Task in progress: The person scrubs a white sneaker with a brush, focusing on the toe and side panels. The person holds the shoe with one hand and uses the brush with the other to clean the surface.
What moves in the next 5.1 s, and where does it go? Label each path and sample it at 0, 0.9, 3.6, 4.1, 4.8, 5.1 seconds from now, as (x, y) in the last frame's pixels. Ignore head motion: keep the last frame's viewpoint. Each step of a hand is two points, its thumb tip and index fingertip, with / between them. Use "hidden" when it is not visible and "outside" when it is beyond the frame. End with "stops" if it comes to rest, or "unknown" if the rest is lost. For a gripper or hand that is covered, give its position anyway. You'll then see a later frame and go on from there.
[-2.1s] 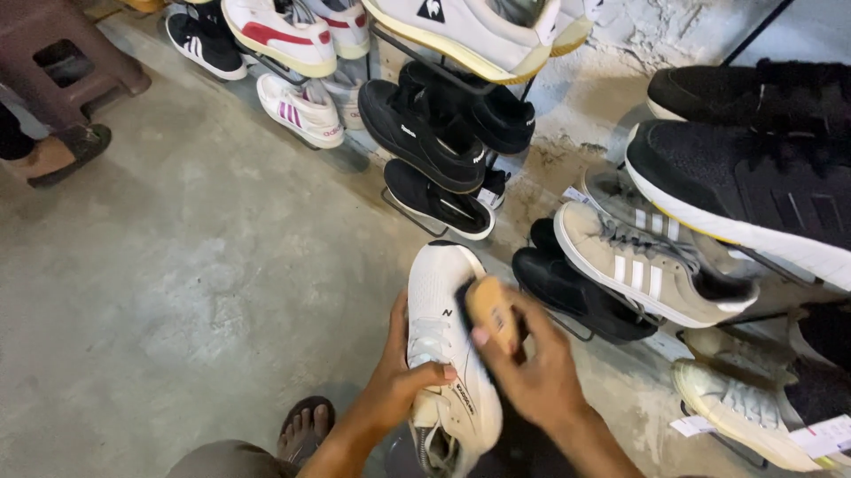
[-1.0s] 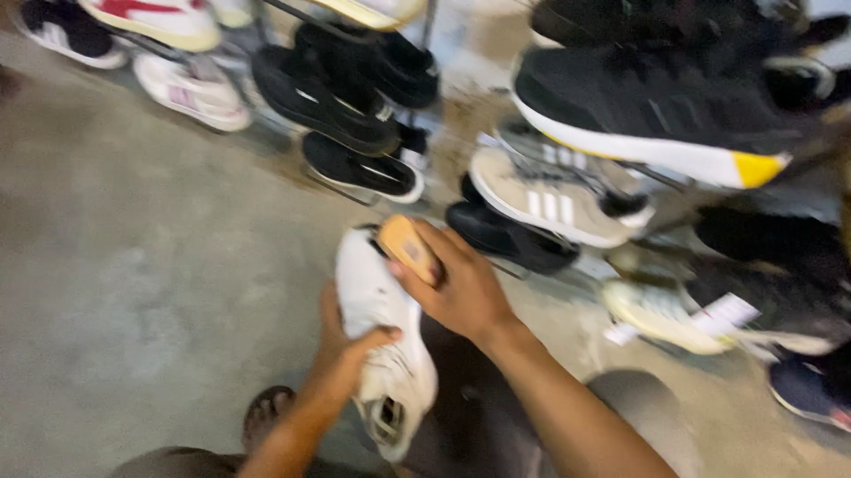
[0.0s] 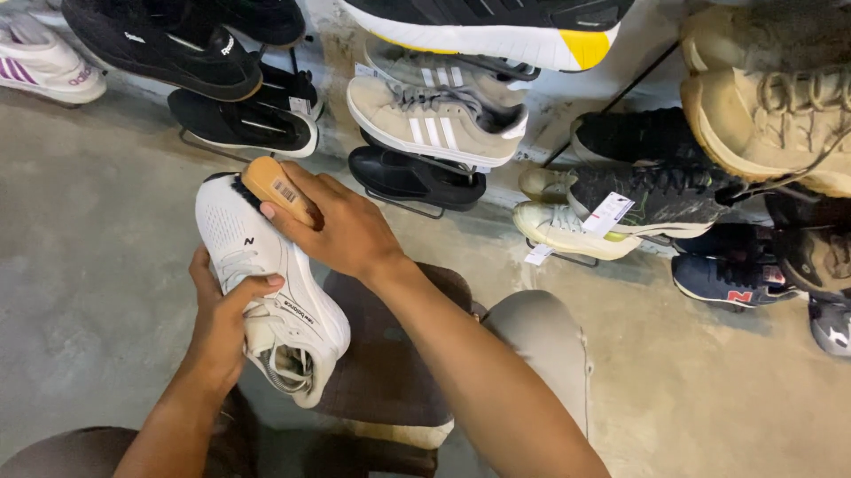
white sneaker: (269, 281) (299, 282) (374, 331) (372, 332) (348, 320) (321, 312)
wooden shoe brush: (277, 193) (320, 209) (409, 277) (424, 289) (404, 308) (384, 306)
left hand: (272, 279)/(223, 238) (297, 279)/(242, 229) (483, 466)/(477, 433) (368, 297)/(347, 291) (367, 322)/(296, 298) (332, 327)/(270, 293)
right hand: (270, 212)/(283, 163) (309, 218)/(333, 183) (385, 270)/(407, 276) (402, 271)/(404, 296) (384, 275)/(374, 305) (366, 271)/(363, 317)

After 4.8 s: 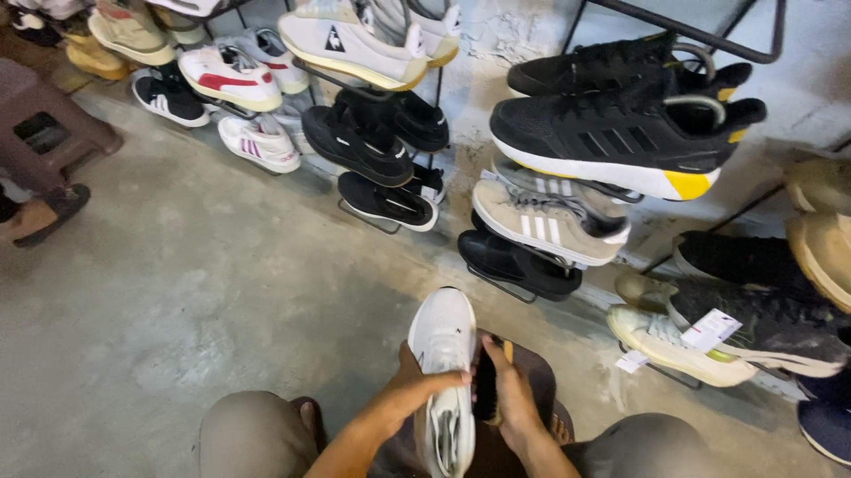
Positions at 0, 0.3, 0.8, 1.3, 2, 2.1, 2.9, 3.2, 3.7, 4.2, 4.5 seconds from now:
white sneaker: (444, 372) (426, 358) (381, 325) (405, 319) (413, 321) (426, 322) (407, 287) (382, 294) (368, 359) (389, 383) (404, 369)
wooden shoe brush: (497, 372) (482, 364) (448, 300) (437, 266) (435, 280) (459, 265) (448, 263) (432, 293) (426, 324) (451, 315) (459, 329)
left hand: (468, 374)/(405, 342) (441, 369)/(389, 332) (369, 327)/(362, 284) (400, 315)/(392, 284) (416, 334)/(395, 288) (420, 339)/(394, 290) (404, 297)/(383, 255) (374, 313)/(356, 251) (368, 390)/(346, 303) (395, 414)/(364, 321) (410, 391)/(376, 308)
right hand: (485, 338)/(471, 363) (471, 330)/(461, 371) (442, 294)/(445, 263) (440, 264)/(443, 245) (429, 290)/(442, 264) (460, 267)/(471, 249) (455, 282)/(459, 241) (431, 313)/(450, 272) (432, 347)/(437, 295) (451, 341)/(461, 290) (456, 351)/(471, 300)

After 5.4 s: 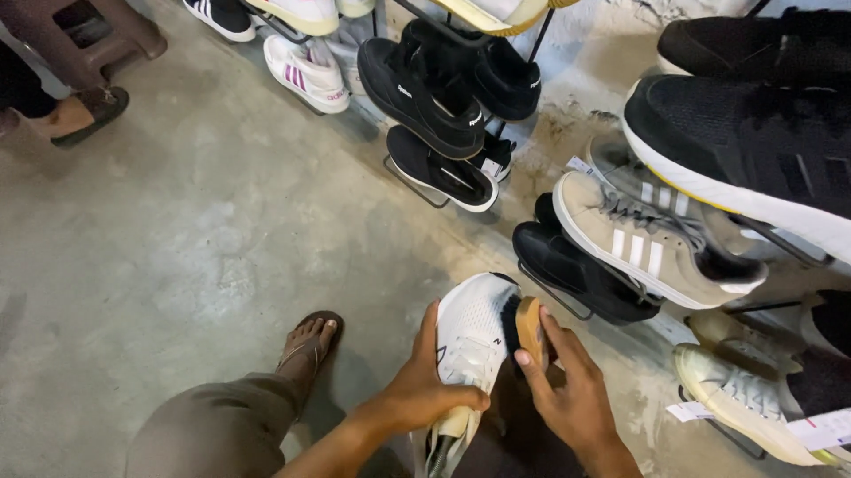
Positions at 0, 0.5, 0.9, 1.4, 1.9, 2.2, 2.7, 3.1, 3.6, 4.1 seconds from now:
wooden shoe brush: (528, 332) (512, 322) (508, 331) (525, 332) (516, 314) (522, 313) (517, 331) (526, 328) (540, 322) (536, 332)
left hand: (484, 398)/(437, 300) (480, 389)/(420, 307) (484, 391)/(424, 307) (484, 408)/(430, 314) (478, 405)/(425, 311) (485, 403)/(428, 310) (483, 410)/(434, 313) (489, 406)/(433, 310) (494, 426)/(437, 310) (485, 409)/(450, 308)
right hand: (525, 353)/(548, 306) (508, 347)/(528, 302) (508, 357)/(527, 308) (522, 354)/(539, 305) (510, 340)/(530, 298) (521, 332)/(538, 298) (520, 346)/(540, 315) (514, 343)/(536, 327) (534, 335)/(534, 337) (518, 344)/(535, 344)

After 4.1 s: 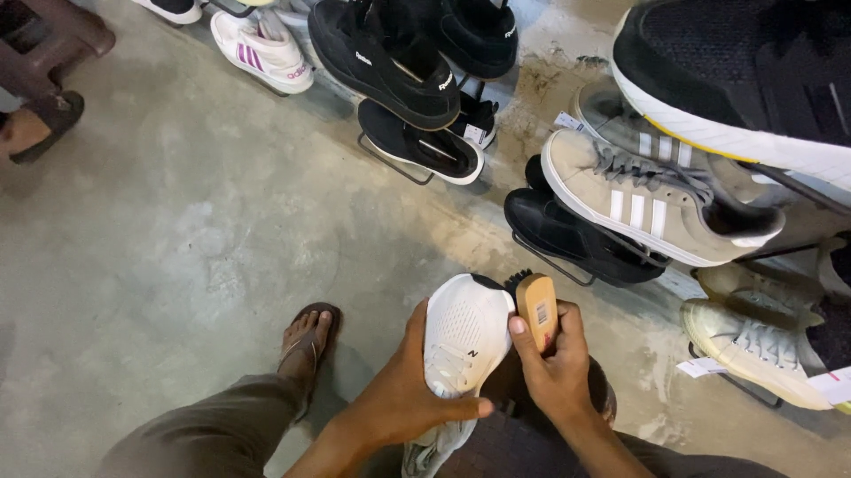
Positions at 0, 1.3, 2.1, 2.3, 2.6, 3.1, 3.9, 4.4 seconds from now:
white sneaker: (461, 358) (480, 356) (472, 353) (476, 357) (472, 357) (473, 338) (461, 369) (467, 353)
wooden shoe brush: (536, 309) (552, 329) (528, 326) (549, 310) (540, 329) (549, 298) (538, 345) (531, 323)
left hand: (484, 405)/(440, 295) (501, 403)/(445, 301) (491, 400)/(434, 304) (492, 401)/(434, 305) (487, 403)/(439, 296) (493, 386)/(431, 291) (484, 424)/(415, 306) (489, 410)/(417, 302)
right hand: (518, 324)/(536, 321) (542, 338)/(574, 289) (520, 348)/(550, 291) (535, 331)/(572, 279) (530, 351)/(568, 307) (541, 315)/(564, 277) (531, 355)/(562, 308) (520, 341)/(543, 298)

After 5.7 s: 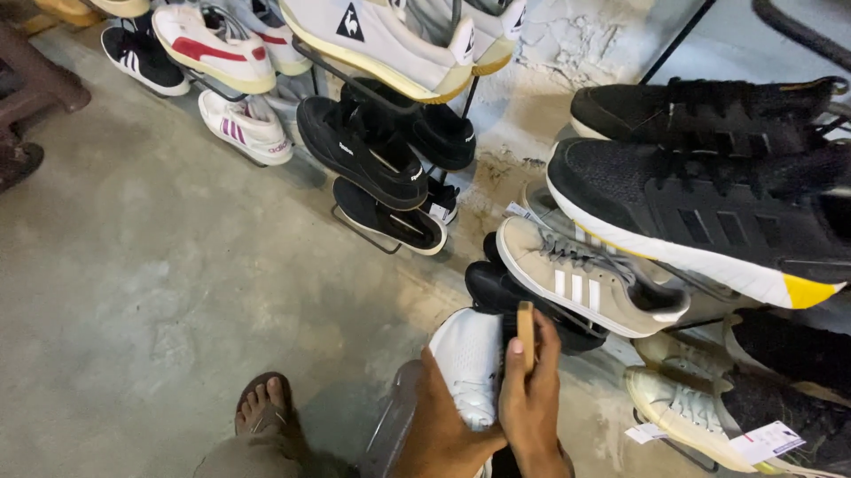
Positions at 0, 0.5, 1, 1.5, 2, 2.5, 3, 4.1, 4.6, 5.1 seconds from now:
white sneaker: (469, 374) (478, 378) (472, 380) (481, 389) (492, 411) (490, 402) (471, 391) (454, 375) (443, 376) (433, 372)
wooden shoe brush: (523, 337) (542, 341) (536, 357) (557, 358) (561, 360) (565, 385) (553, 373) (508, 371) (480, 400) (465, 414)
left hand: (526, 422)/(422, 352) (503, 435)/(431, 341) (485, 438)/(436, 328) (487, 447)/(448, 333) (494, 474)/(470, 351) (492, 450)/(471, 346) (485, 430)/(447, 332) (477, 382)/(423, 329) (465, 386)/(410, 326) (453, 385)/(398, 326)
right hand: (518, 343)/(534, 313) (544, 349)/(555, 320) (533, 369)/(555, 334) (548, 375)/(582, 345) (555, 378)/(580, 348) (560, 391)/(591, 372) (540, 383)/(572, 360) (500, 380)/(520, 360) (475, 406)/(488, 385) (463, 417)/(466, 401)

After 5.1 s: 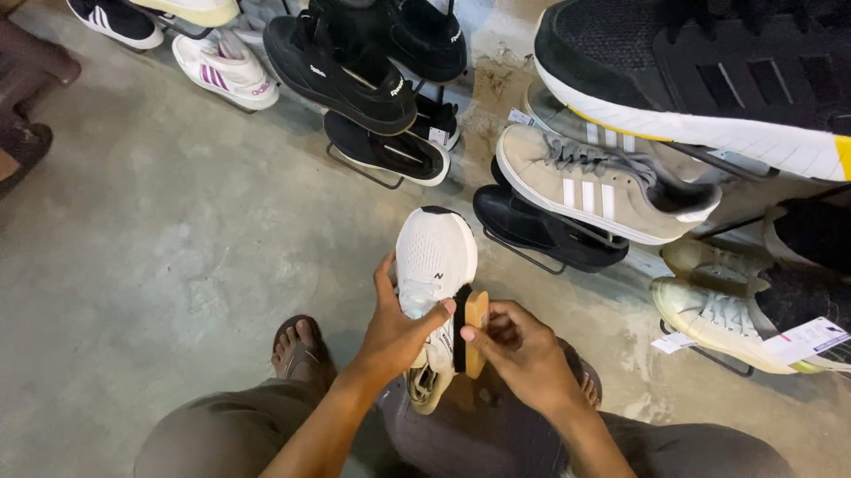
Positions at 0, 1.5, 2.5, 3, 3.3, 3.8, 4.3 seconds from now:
white sneaker: (432, 292) (455, 297) (459, 300) (472, 307) (446, 293) (405, 305) (386, 293)
wooden shoe brush: (472, 331) (515, 368) (520, 317) (532, 271) (518, 270) (444, 290) (432, 275)
left hand: (451, 302)/(396, 251) (473, 319)/(424, 250) (479, 316)/(430, 252) (498, 339)/(442, 262) (470, 328)/(420, 246) (428, 335)/(372, 261) (416, 316)/(349, 262)
right hand: (466, 332)/(471, 318) outside (518, 324)/(543, 286) (532, 307)/(551, 261) (519, 300)/(537, 256) (463, 322)/(469, 279) (442, 308)/(462, 257)

